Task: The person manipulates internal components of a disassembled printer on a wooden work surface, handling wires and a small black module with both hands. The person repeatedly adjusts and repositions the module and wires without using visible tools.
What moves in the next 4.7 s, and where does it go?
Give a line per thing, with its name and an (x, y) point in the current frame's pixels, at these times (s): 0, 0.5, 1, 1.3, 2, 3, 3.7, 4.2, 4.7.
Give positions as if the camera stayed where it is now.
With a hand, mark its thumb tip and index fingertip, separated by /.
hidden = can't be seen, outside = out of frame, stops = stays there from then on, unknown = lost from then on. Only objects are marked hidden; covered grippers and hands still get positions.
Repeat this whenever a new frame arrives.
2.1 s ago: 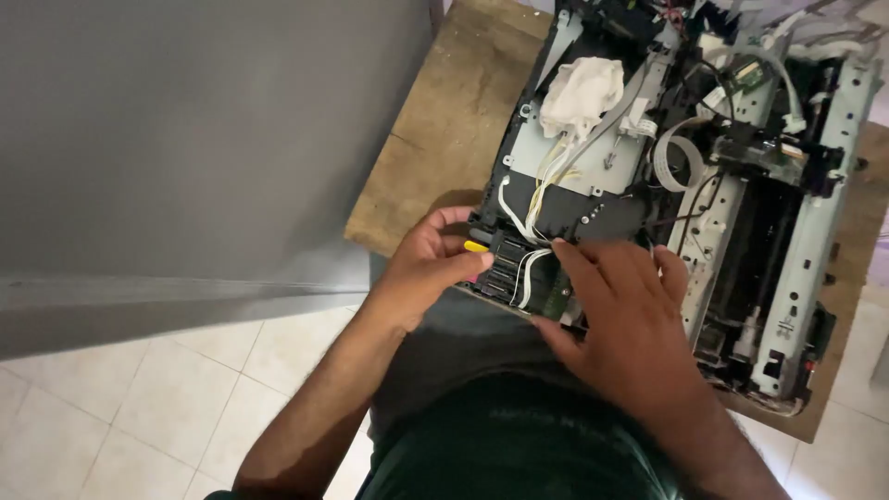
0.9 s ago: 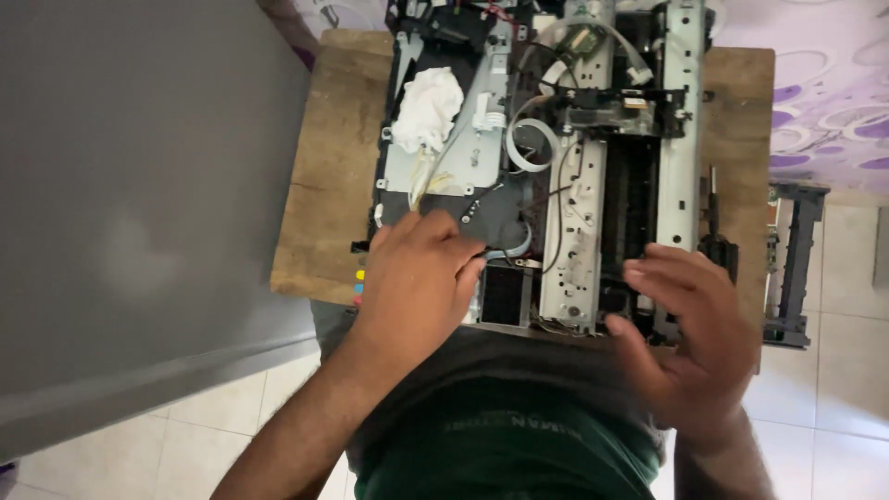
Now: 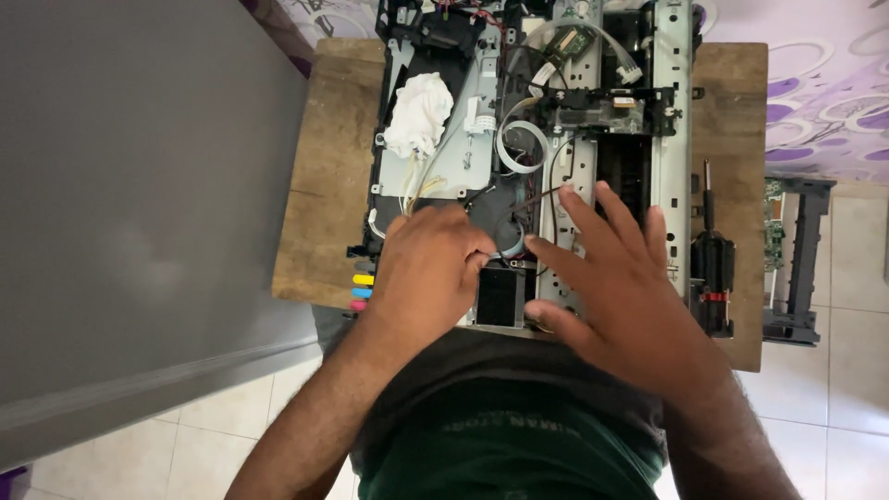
black module with green circuit board and colored tabs: (483, 296) (483, 296) (420, 294) (419, 297) (424, 296) (421, 296) stops
bundle of white and gray wires: (506, 253) (484, 256) (447, 254) stops
left hand: (473, 256)/(489, 261) (445, 271)/(439, 254) (380, 290)/(350, 263) (387, 278)/(379, 267) (395, 279)/(383, 268) (392, 279)/(387, 262) stops
right hand: (531, 311)/(527, 246) (520, 323)/(501, 263) (517, 328)/(501, 271) (508, 332)/(494, 270) (504, 327)/(494, 271) (484, 332)/(496, 267) (487, 331)/(491, 268) (488, 335)/(496, 272) (501, 326)/(510, 264)

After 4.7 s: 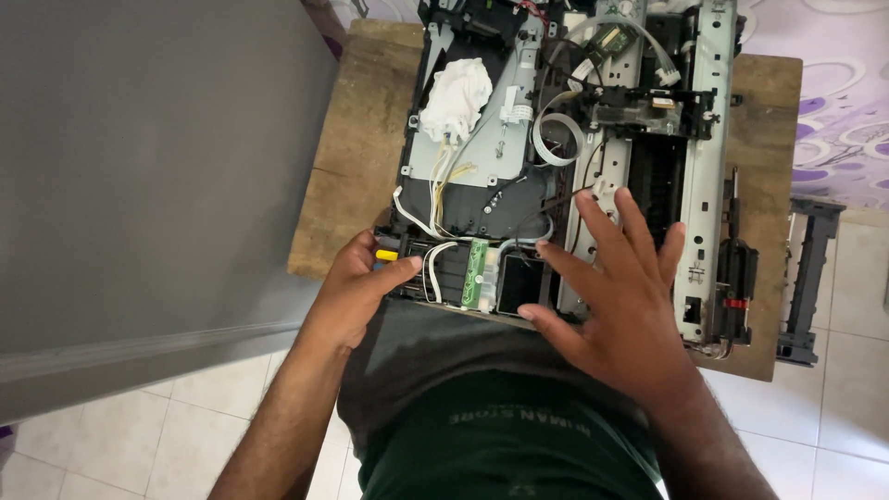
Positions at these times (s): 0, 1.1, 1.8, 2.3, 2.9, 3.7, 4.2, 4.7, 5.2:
right hand: (526, 313)/(540, 252) (508, 314)/(530, 256) (508, 321)/(522, 255) (513, 314)/(529, 256) (533, 265)/(525, 237) (563, 250)/(552, 227) (550, 240)/(542, 238) (541, 244)/(546, 248) (548, 267)/(543, 260)

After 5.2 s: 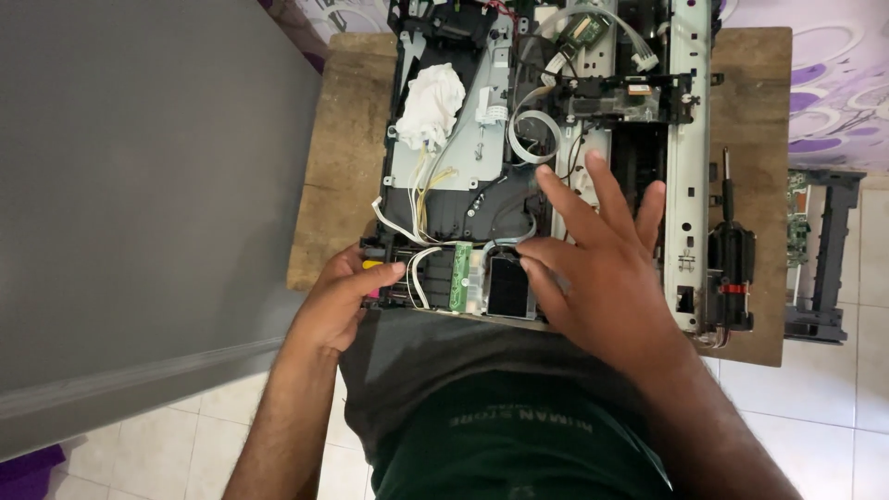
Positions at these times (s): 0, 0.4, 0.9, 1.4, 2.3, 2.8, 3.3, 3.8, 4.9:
black module with green circuit board and colored tabs: (442, 278) (442, 279) (443, 279) (443, 280) (391, 263) (391, 263) (391, 263) (391, 263) (446, 280)
bundle of white and gray wires: (464, 243) (464, 242) (465, 244) (465, 245) (526, 239) (522, 238) (517, 236) (513, 235) (463, 244)
left hand: (403, 268)/(400, 250) (402, 268)/(400, 246) (403, 267)/(402, 251) (403, 269)/(401, 250) (507, 246)/(504, 260) (506, 243)/(508, 255) (505, 240)/(511, 247) (488, 242)/(503, 243) (392, 279)/(378, 265)
right hand: (530, 266)/(524, 260) (524, 277)/(516, 249) (541, 269)/(530, 256) (557, 262)/(558, 236) (585, 269)/(586, 241) (565, 272)/(558, 241) (542, 279)/(532, 242) (535, 277)/(527, 249) (508, 242)/(516, 256)

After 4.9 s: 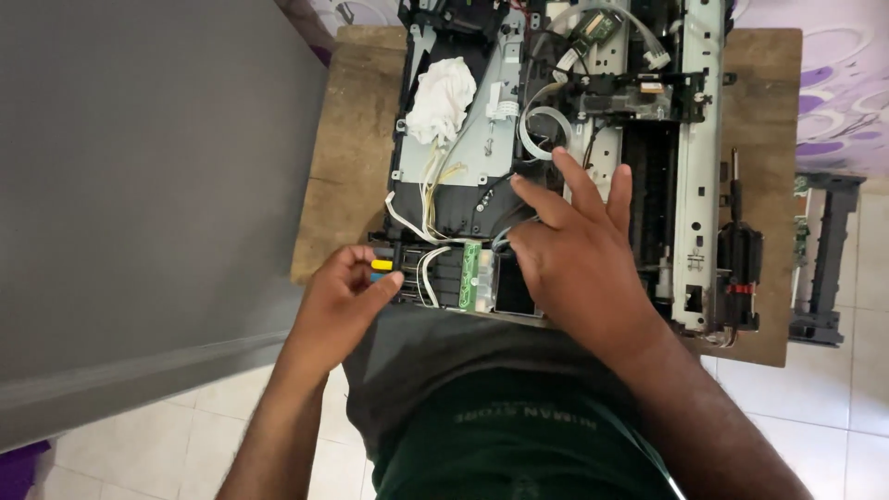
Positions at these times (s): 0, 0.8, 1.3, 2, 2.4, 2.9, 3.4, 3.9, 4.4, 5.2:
black module with green circuit board and colored tabs: (451, 276) (452, 278) (451, 278) (450, 279) (448, 280) (449, 281) (449, 280) (447, 280) (448, 280) (370, 283)
left hand: (397, 275)/(383, 260) (400, 272)/(407, 268) (398, 274)/(392, 284) (399, 272)/(388, 286) (397, 272)/(385, 286) (397, 272)/(391, 283) (396, 272)/(392, 283) (395, 273)/(388, 285) (397, 272)/(391, 281) (415, 282)/(423, 247)
right hand: (515, 238)/(523, 252) (528, 251)/(524, 260) (531, 287)/(524, 254) (534, 304)/(533, 252) (531, 298)/(529, 248) (530, 318)/(526, 245) (515, 347)/(528, 243) (509, 336)/(519, 247) (505, 329)/(516, 249) (523, 335)/(518, 246)

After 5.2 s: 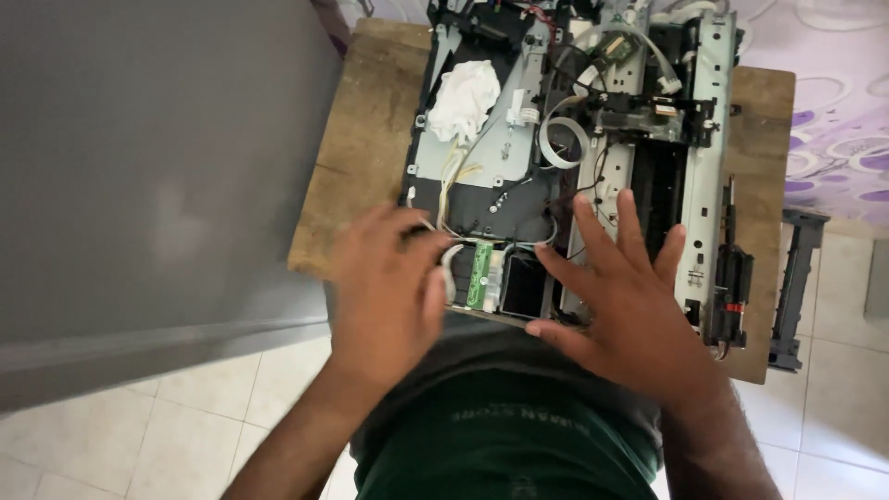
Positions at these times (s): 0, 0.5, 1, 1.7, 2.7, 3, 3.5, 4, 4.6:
bundle of white and gray wires: (481, 240) (489, 243) (498, 240) (501, 244) (503, 243) (505, 246) (501, 245) (427, 186) (437, 180)
left hand: (434, 275)/(446, 240) (485, 284)/(502, 256) (488, 286)/(501, 255) (492, 284)/(495, 261) (491, 275)/(493, 260) (489, 271)/(495, 258) (490, 264)/(493, 261) (543, 248)/(512, 239) (548, 254)/(512, 247)
right hand: (534, 335)/(537, 247) (535, 338)/(536, 247) (530, 326)/(535, 252) (528, 324)/(536, 250) (537, 302)/(552, 242) (538, 312)/(554, 246) (559, 309)/(556, 240) (568, 298)/(550, 244) (591, 311)/(563, 222)

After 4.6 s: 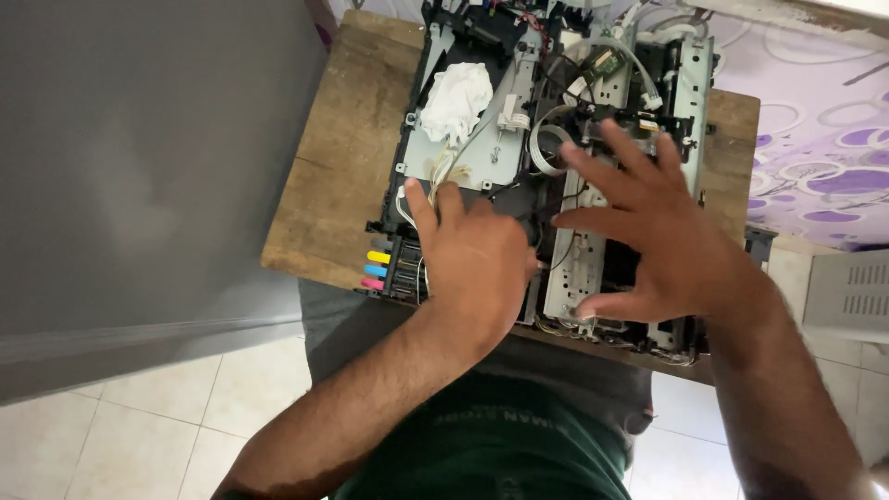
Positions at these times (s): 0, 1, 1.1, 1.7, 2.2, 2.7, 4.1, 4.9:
bundle of white and gray wires: (435, 181) (529, 262) (529, 262) (489, 250) (493, 251) (501, 250) (445, 240) (447, 234)
left hand: (533, 258)/(499, 251) (526, 239)/(495, 233) (491, 236)/(484, 231) (495, 289)/(498, 265) (493, 286)/(497, 264) (492, 287)/(489, 260) (409, 221)/(399, 205) (434, 203)/(435, 210)
right hand: (578, 317)/(553, 228) (688, 418)/(664, 330) (659, 417)/(644, 328) (528, 347)/(527, 259) (516, 338)/(524, 261) (501, 336)/(513, 260) (530, 348)/(533, 291) (532, 339)/(532, 285)

